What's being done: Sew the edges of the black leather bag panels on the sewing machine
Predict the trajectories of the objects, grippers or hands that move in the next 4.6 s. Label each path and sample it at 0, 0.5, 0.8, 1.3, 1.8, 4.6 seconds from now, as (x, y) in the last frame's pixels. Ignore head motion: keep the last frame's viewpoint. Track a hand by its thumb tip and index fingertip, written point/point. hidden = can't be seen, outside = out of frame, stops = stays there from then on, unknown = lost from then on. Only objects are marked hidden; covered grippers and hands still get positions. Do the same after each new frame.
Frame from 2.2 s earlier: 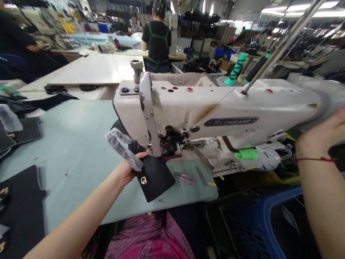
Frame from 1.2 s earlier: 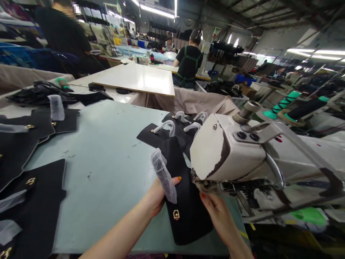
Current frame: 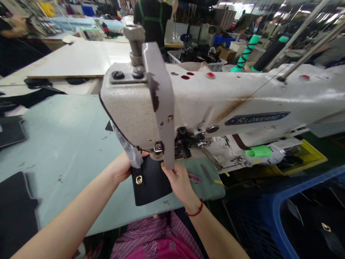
black leather bag panel with wrapped handle: (150, 176) (146, 171) (137, 172) (144, 173) (145, 172) (125, 176)
left hand: (152, 152)/(153, 145) (151, 141)/(149, 140) (127, 152)/(136, 153) (147, 176)/(153, 168) unknown
right hand: (163, 164)/(173, 176) (161, 162)/(169, 175) (161, 176)/(159, 187) (163, 181)/(156, 188) (164, 180)/(159, 194) (171, 169)/(170, 179)

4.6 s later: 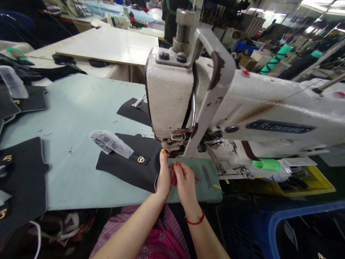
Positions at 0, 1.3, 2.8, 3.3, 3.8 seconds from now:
black leather bag panel with wrapped handle: (131, 160) (125, 166) (120, 158) (118, 150) (121, 151)
left hand: (164, 150)/(173, 157) (153, 170)/(154, 145) unknown
right hand: (175, 163)/(172, 172) (168, 153)/(174, 166) (168, 159)/(164, 176) (167, 150)/(162, 162) (168, 149)/(160, 159)

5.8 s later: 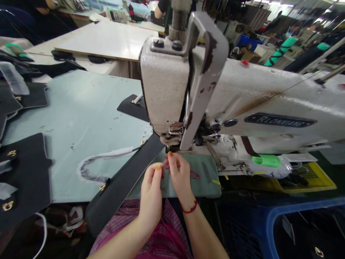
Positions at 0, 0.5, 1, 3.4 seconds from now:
black leather bag panel with wrapped handle: (124, 183) (128, 187) (161, 197) hidden
left hand: (158, 169)/(164, 168) (164, 143)/(171, 139) (166, 144)/(170, 138) unknown
right hand: (170, 154)/(166, 163) (158, 150)/(156, 163) (166, 152)/(173, 163) unknown

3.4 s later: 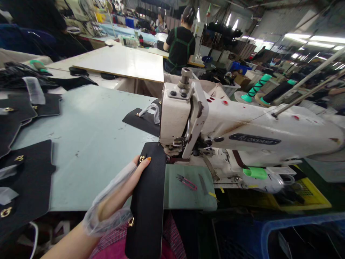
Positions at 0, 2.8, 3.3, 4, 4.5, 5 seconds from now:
black leather bag panel with wrapped handle: hidden (114, 229) (137, 218) (141, 206) (140, 206) (130, 212)

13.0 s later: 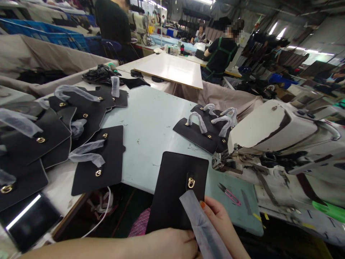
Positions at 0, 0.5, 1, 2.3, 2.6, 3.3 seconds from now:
black leather bag panel with wrapped handle: (178, 205) (175, 137) (217, 121) stops
black leather bag panel with wrapped handle: (99, 158) (99, 158) (110, 155) (278, 241) (248, 203) (226, 159)
right hand: (200, 202)/(192, 201) (193, 143)/(190, 146) (188, 187)/(182, 186) (244, 213)/(225, 199) (232, 207)/(219, 195) (227, 184)/(215, 196)

